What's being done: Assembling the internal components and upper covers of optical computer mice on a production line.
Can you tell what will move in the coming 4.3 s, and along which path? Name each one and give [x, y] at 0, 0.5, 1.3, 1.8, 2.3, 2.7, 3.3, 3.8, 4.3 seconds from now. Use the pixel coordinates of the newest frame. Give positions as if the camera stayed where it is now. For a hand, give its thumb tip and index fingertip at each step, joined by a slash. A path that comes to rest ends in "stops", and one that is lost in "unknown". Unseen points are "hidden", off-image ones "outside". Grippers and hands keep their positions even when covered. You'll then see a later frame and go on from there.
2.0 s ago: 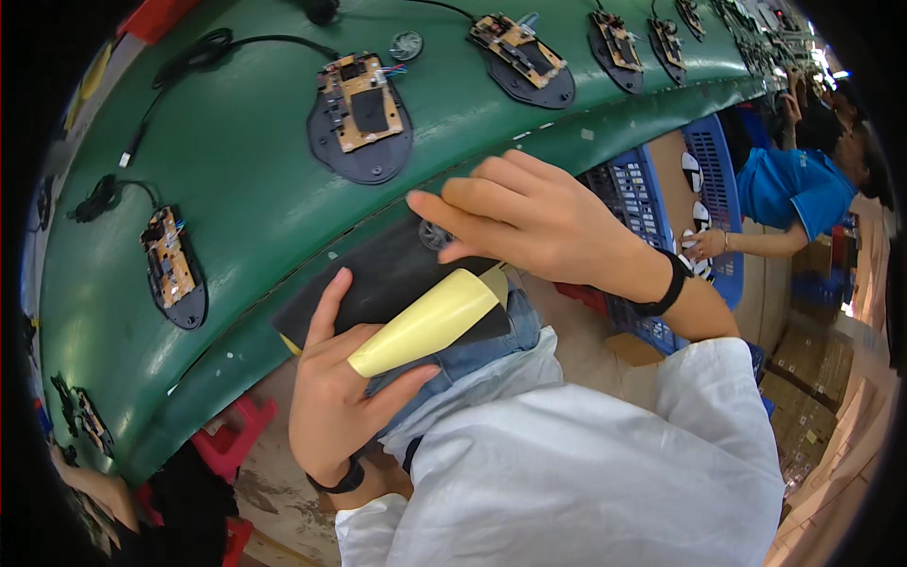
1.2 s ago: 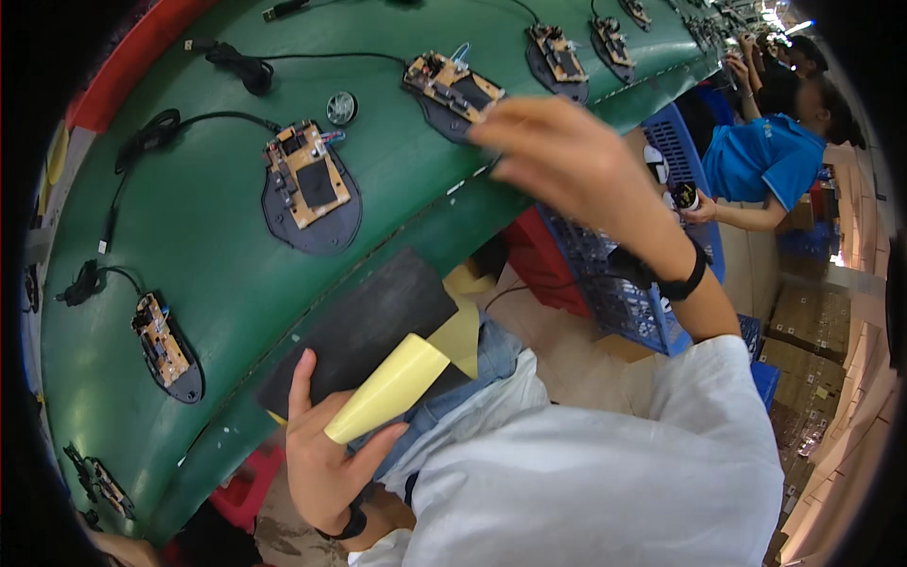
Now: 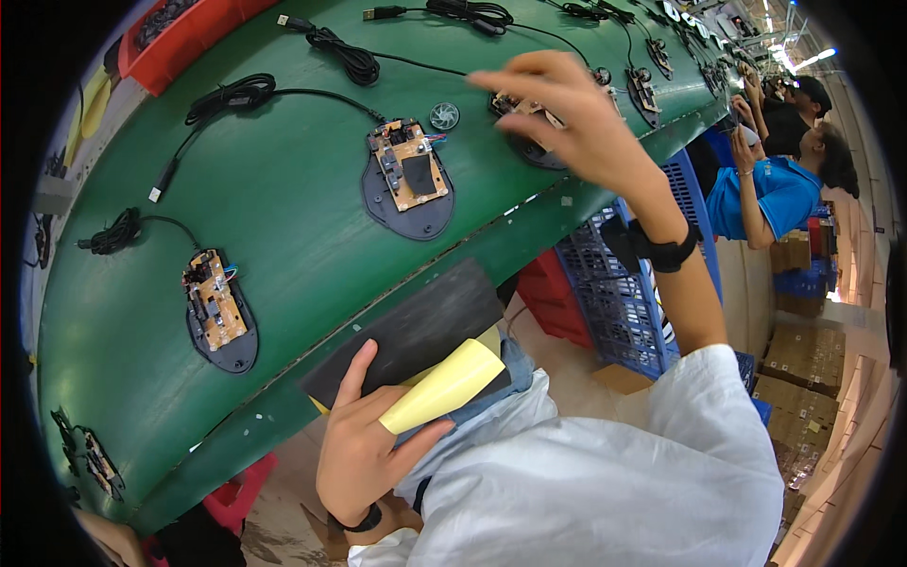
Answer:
black sticker sheet with yellow backing: [422, 357] [413, 353] [414, 362] [414, 362] [409, 366] [432, 361] [429, 367] [403, 362] [398, 361]
grey mouse scroll wheel: [445, 116] [474, 164] [551, 82] [548, 88] [544, 96] stops
right hand: [520, 110]/[504, 79] [485, 189]/[458, 145] [550, 100]/[538, 56] [552, 114]/[523, 69] [466, 5]/outside outside outside [352, 162]/[323, 165] [443, 292]/[428, 267]

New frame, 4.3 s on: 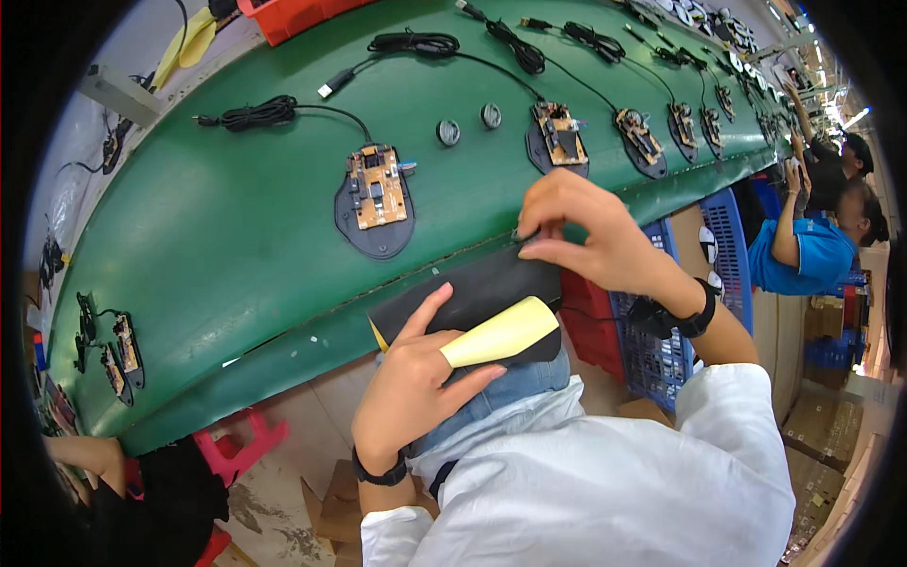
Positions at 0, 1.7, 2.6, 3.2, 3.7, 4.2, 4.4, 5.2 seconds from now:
black sticker sheet with yellow backing: [475, 312] [463, 329] [471, 324] [454, 336] [452, 340] [455, 340] [456, 342] [450, 346]
grey mouse scroll wheel: [526, 237] [563, 111] [591, 101] stops
grey mouse scroll wheel: [490, 116] [490, 116] [490, 116] [486, 292] [457, 212] [428, 137] [427, 138] [436, 144]
left hand: [496, 375]/[488, 344] [471, 405]/[468, 372] [481, 391]/[478, 362] [481, 395]/[475, 368] [476, 404]/[472, 372] [473, 412]/[465, 383] [474, 418]/[469, 390] [464, 420]/[454, 388]
right hand: [531, 254]/[525, 226] [569, 126]/[565, 99] [578, 154]/[571, 129] [490, 311]/[477, 269] [501, 311]/[489, 267] [422, 156]/[417, 122] [420, 152]/[414, 116] [439, 165]/[422, 121]

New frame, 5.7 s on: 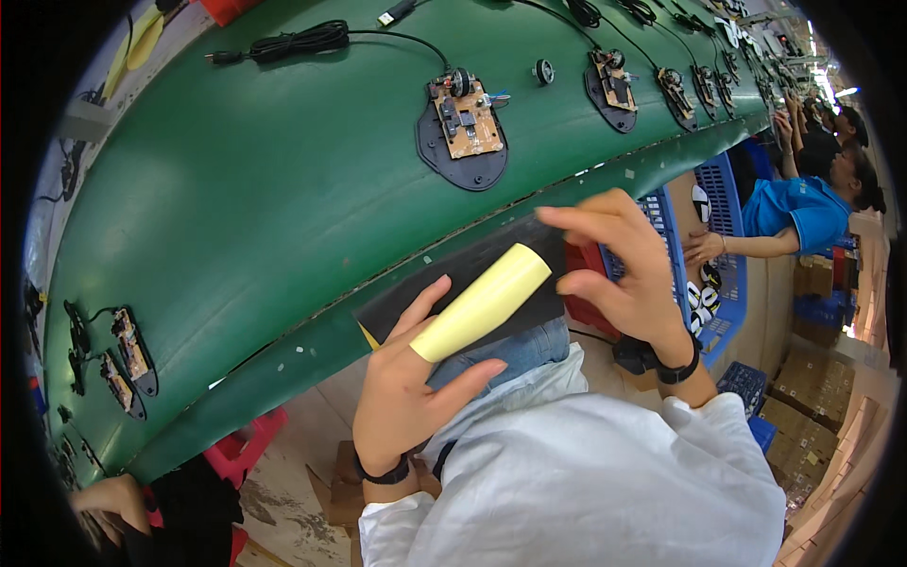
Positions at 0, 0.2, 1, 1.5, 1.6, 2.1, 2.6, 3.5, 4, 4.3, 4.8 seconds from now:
black sticker sheet with yellow backing: [475, 295] [468, 293] [509, 310] [487, 300] [488, 301] [481, 303] [479, 307] [476, 316] [465, 316] [463, 327] [467, 333]
small black rectangular sticker: hidden hidden hidden hidden hidden hidden hidden hidden [679, 329] [568, 118] [552, 108]
left hand: [501, 368]/[484, 312] [500, 370]/[473, 302] [546, 397]/[541, 308] [521, 419]/[525, 328] [520, 407]/[521, 327] [502, 398]/[494, 339] [498, 399]/[491, 342] unknown
right hand: [549, 312]/[534, 240] [544, 337]/[546, 276] [571, 339]/[550, 314] [543, 331]/[531, 318] [538, 336]/[531, 322] [544, 336]/[538, 296] [541, 342]/[540, 308] [532, 342]/[539, 320] [674, 322]/[676, 313] [581, 114]/[593, 61] [557, 96]/[577, 63]

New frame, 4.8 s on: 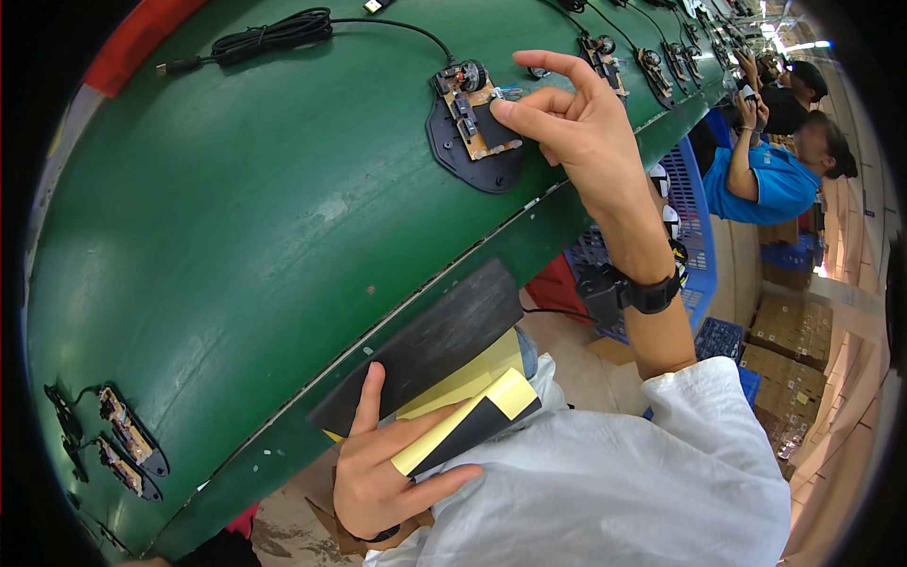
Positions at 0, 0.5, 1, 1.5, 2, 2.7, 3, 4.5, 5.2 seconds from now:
black sticker sheet with yellow backing: [439, 371] [435, 375] [431, 378] [428, 380] [423, 383] [412, 393] [392, 398] [407, 409] [382, 419]
grey mouse scroll wheel: [537, 69] [537, 69] [537, 69] [537, 69] [537, 69] [537, 69] [537, 69] [277, 374] [418, 384]
small black rectangular sticker: [495, 123] [500, 121] [506, 117] [509, 113] [507, 113] hidden hidden hidden [524, 110]
wired mouse base with circuit board: [126, 468] [126, 468] [126, 468] [126, 468] [126, 468] [126, 468] [126, 468] [226, 375] [230, 364]
left hand: [478, 474]/[456, 411] [477, 478]/[453, 414] [473, 478]/[447, 417] [464, 481]/[442, 425] [455, 486]/[433, 428] [437, 478]/[414, 434] [428, 464]/[406, 427] [445, 458]/[414, 442] [428, 483]/[410, 443]
right hand: [499, 112]/[517, 68] [502, 109]/[522, 69] [509, 103]/[530, 66] [514, 101]/[534, 64] [507, 101]/[530, 63] [493, 188]/[508, 131] [530, 111]/[528, 89] [323, 368]/[274, 352] [444, 368]/[411, 352]

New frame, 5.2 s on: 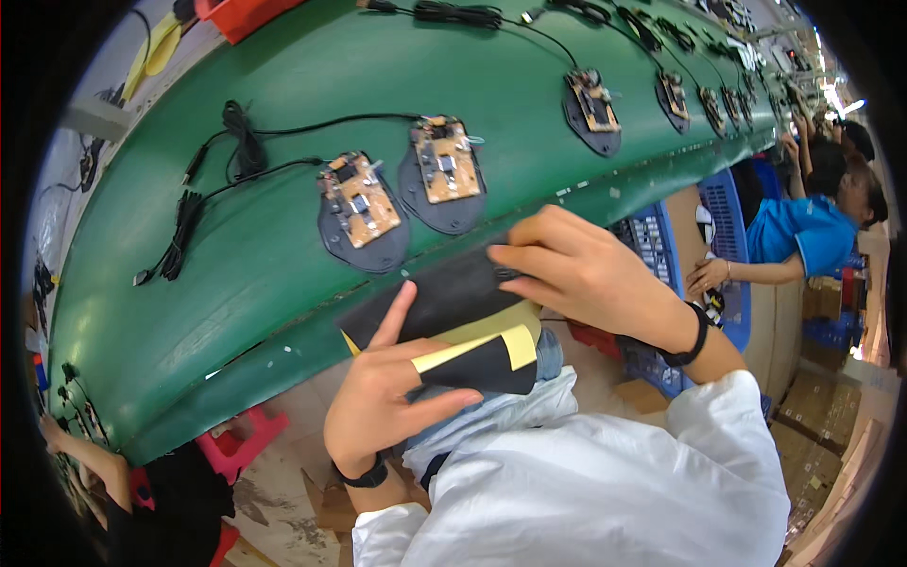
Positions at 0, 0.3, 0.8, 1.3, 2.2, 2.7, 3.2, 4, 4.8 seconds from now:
black sticker sheet with yellow backing: [453, 323] [454, 321] [458, 327] [442, 321] [434, 328] [434, 334] [428, 336] [416, 324] [437, 334]
grey mouse scroll wheel: [506, 269] [471, 144] [446, 123] [446, 130] stops
small black rectangular sticker: hidden hidden hidden hidden hidden [487, 170] [484, 167] [531, 161] [531, 161]
small black rectangular sticker: hidden hidden hidden hidden hidden hidden hidden [396, 386] [429, 187]
left hand: [475, 401]/[472, 352] [481, 407]/[473, 363] [477, 419]/[467, 364] [467, 398]/[458, 354] [461, 404]/[452, 358] [457, 418]/[444, 372] [450, 422]/[437, 376] [453, 405]/[441, 355] [457, 420]/[444, 370]
right hand: [518, 290]/[500, 259] [491, 185]/[469, 143] [468, 152]/[455, 105] [511, 219]/[482, 174] [562, 269]/[559, 236] [495, 159]/[521, 112] [496, 172]/[506, 122] [463, 391]/[455, 372] [455, 188]/[459, 120]

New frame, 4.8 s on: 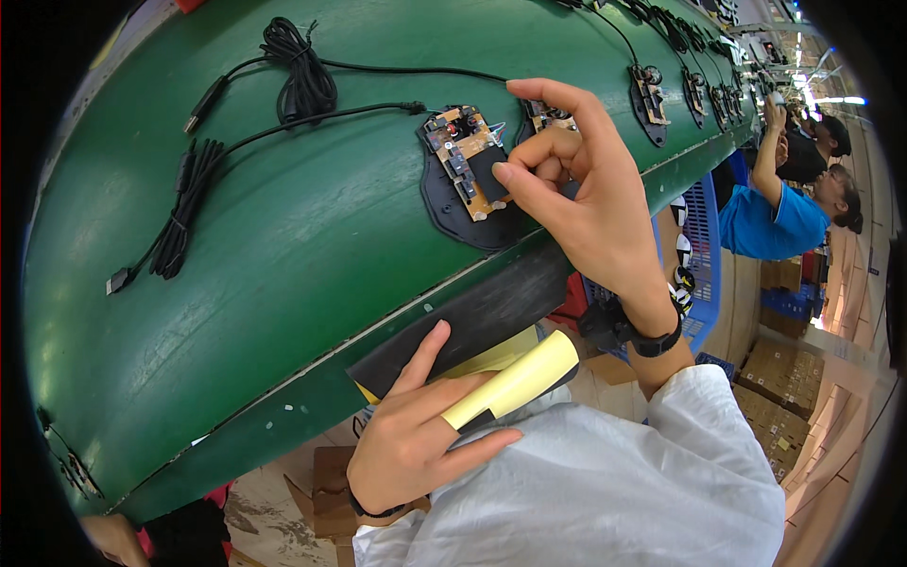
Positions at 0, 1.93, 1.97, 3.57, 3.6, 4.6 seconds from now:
black sticker sheet with yellow backing: [482, 344] [503, 347] [496, 347] [454, 341] [454, 342] [462, 342]
grey mouse scroll wheel: hidden hidden hidden [506, 279] [497, 285] [547, 102]
small black rectangular sticker: [489, 174] [542, 163] stops
left hand: [515, 436]/[498, 386] [527, 400]/[470, 399] [531, 398]/[468, 398] [487, 393]/[483, 371] [486, 392]/[479, 371] [495, 410]/[472, 387]

